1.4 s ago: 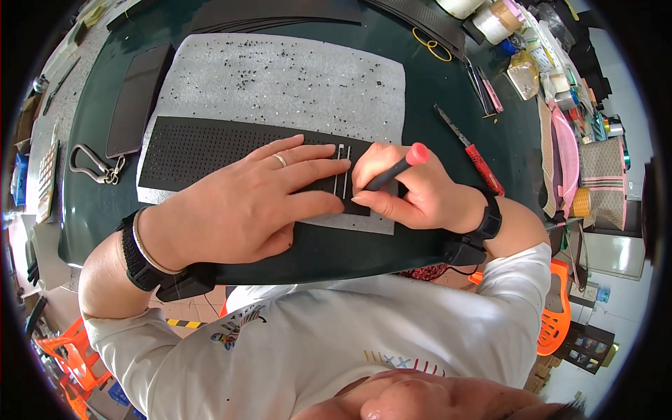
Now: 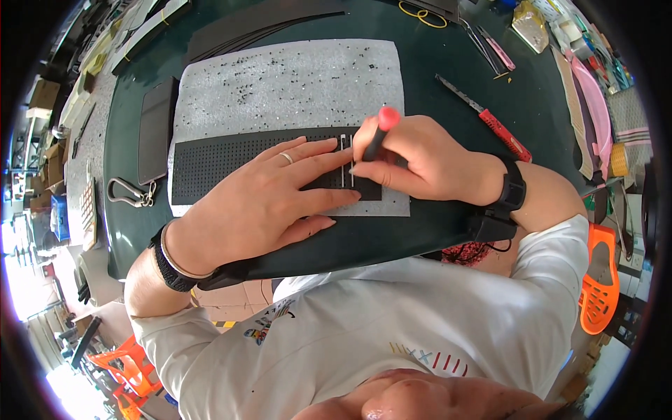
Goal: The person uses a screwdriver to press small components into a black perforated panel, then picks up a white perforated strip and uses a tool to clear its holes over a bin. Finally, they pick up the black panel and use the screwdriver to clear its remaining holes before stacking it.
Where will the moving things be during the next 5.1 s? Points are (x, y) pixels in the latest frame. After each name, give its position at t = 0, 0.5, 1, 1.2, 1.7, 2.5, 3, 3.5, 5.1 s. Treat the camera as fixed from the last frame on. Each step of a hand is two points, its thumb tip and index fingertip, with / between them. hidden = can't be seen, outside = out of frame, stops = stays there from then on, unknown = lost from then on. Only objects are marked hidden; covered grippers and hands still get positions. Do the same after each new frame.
black screwdriver with red cap: (375, 144) (374, 133) (375, 128) (376, 125) (386, 113) (382, 107) (388, 102) (384, 111) (387, 126)
left hand: (321, 220)/(349, 196) (322, 222)/(354, 193) (325, 220)/(352, 185) (326, 220)/(354, 185) (329, 221)/(357, 185) (328, 221)/(358, 185) (329, 231)/(359, 191) unknown
right hand: (363, 173)/(363, 159) (362, 164)/(361, 149) (362, 156)/(364, 143) (362, 151)/(365, 140) (365, 144)/(369, 131) (367, 131)/(370, 119) (369, 131)/(374, 119) (368, 137)/(373, 126) (369, 161)/(370, 150)

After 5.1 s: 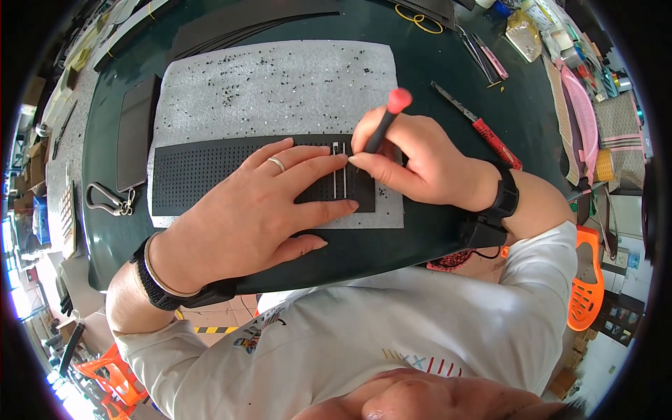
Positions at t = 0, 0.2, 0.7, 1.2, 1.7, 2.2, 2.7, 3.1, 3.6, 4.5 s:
black screwdriver with red cap: (379, 132) (373, 143) (374, 157) (381, 148) (372, 169) (384, 159) (379, 184) (382, 170) (383, 161) (383, 145)
right hand: (359, 168)/(361, 157) (358, 172)/(360, 160) (360, 182)/(362, 171) (359, 186)/(363, 175) (357, 193)/(360, 181) (363, 194)/(367, 180) (362, 200)/(357, 184) (363, 194)/(342, 160) (363, 185)/(364, 173) (364, 178)/(367, 165)

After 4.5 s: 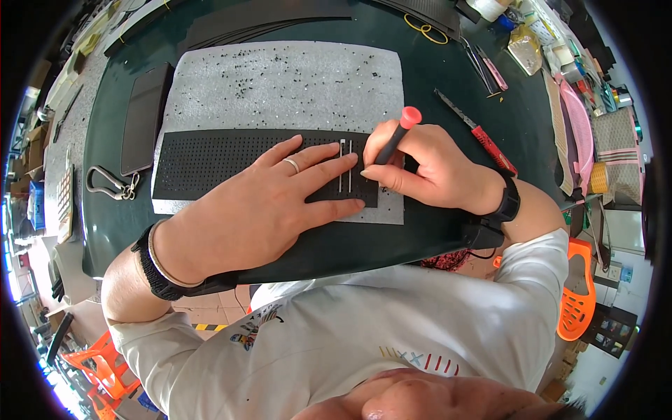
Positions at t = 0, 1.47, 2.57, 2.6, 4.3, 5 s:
black screwdriver with red cap: (390, 146) (392, 157) (405, 129) (405, 129) (399, 116) (401, 111)
left hand: (294, 226)/(356, 207) (329, 241)/(366, 203) stops
right hand: (370, 177)/(373, 164) (375, 177)/(374, 166) (381, 155)/(382, 143) (381, 155)/(381, 144) (378, 136)/(380, 126) (380, 133)/(383, 124)

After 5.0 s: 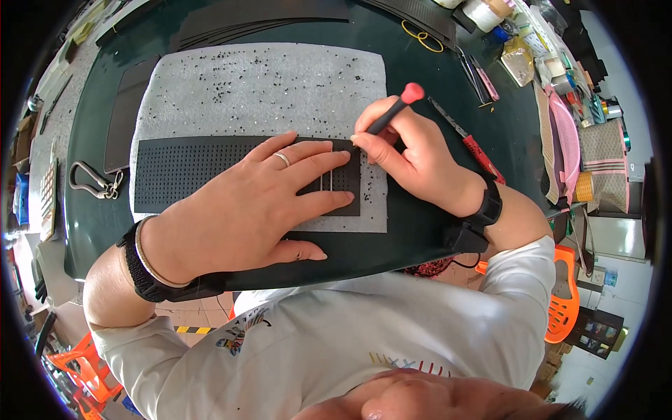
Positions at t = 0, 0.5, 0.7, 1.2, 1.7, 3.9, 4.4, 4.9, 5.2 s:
black screwdriver with red cap: (384, 119) (381, 127) (382, 130) (388, 129) (381, 140) (381, 165) (387, 158) (378, 174) (383, 166)
right hand: (361, 142)/(365, 132) (359, 152)/(363, 141) (359, 154)/(363, 143) (360, 155)/(365, 147) (360, 163)/(363, 155) (359, 184)/(362, 174) (360, 188)/(363, 176) stops

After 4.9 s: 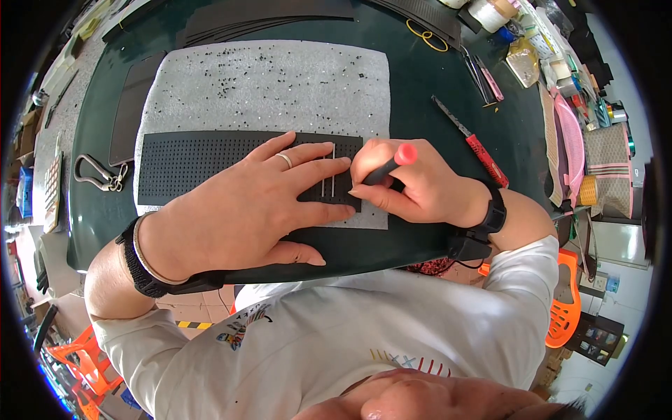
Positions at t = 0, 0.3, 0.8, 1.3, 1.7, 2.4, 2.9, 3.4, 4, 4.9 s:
black screwdriver with red cap: (380, 172) (385, 164) (385, 169) (391, 170) (392, 174) (384, 174) (383, 180) (392, 165) (391, 168) (394, 154)
right hand: (360, 191)/(361, 178) (362, 190)/(364, 176) (362, 194)/(361, 183) (367, 195)/(368, 182) (366, 200)/(365, 188) (365, 193)/(365, 181) (363, 193)/(363, 182) (367, 186)/(367, 175) (366, 192)/(369, 179) (368, 180)/(370, 169)

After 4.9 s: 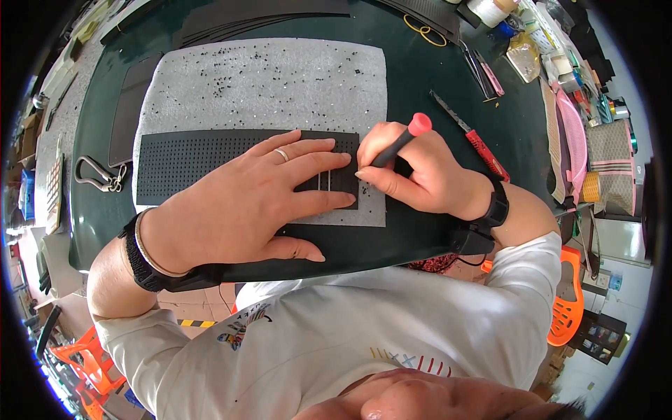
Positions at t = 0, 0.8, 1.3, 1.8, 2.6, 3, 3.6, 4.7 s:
black screwdriver with red cap: (391, 150) (383, 166) (394, 149) (394, 147) (385, 148) (384, 142) (388, 133) (386, 118)
right hand: (365, 178)/(366, 165) (359, 183)/(360, 172) (364, 175)/(365, 163) (364, 175)/(366, 162) (362, 170)/(365, 157) (362, 163)/(366, 153) (363, 153)/(367, 145) (364, 136)/(367, 128)

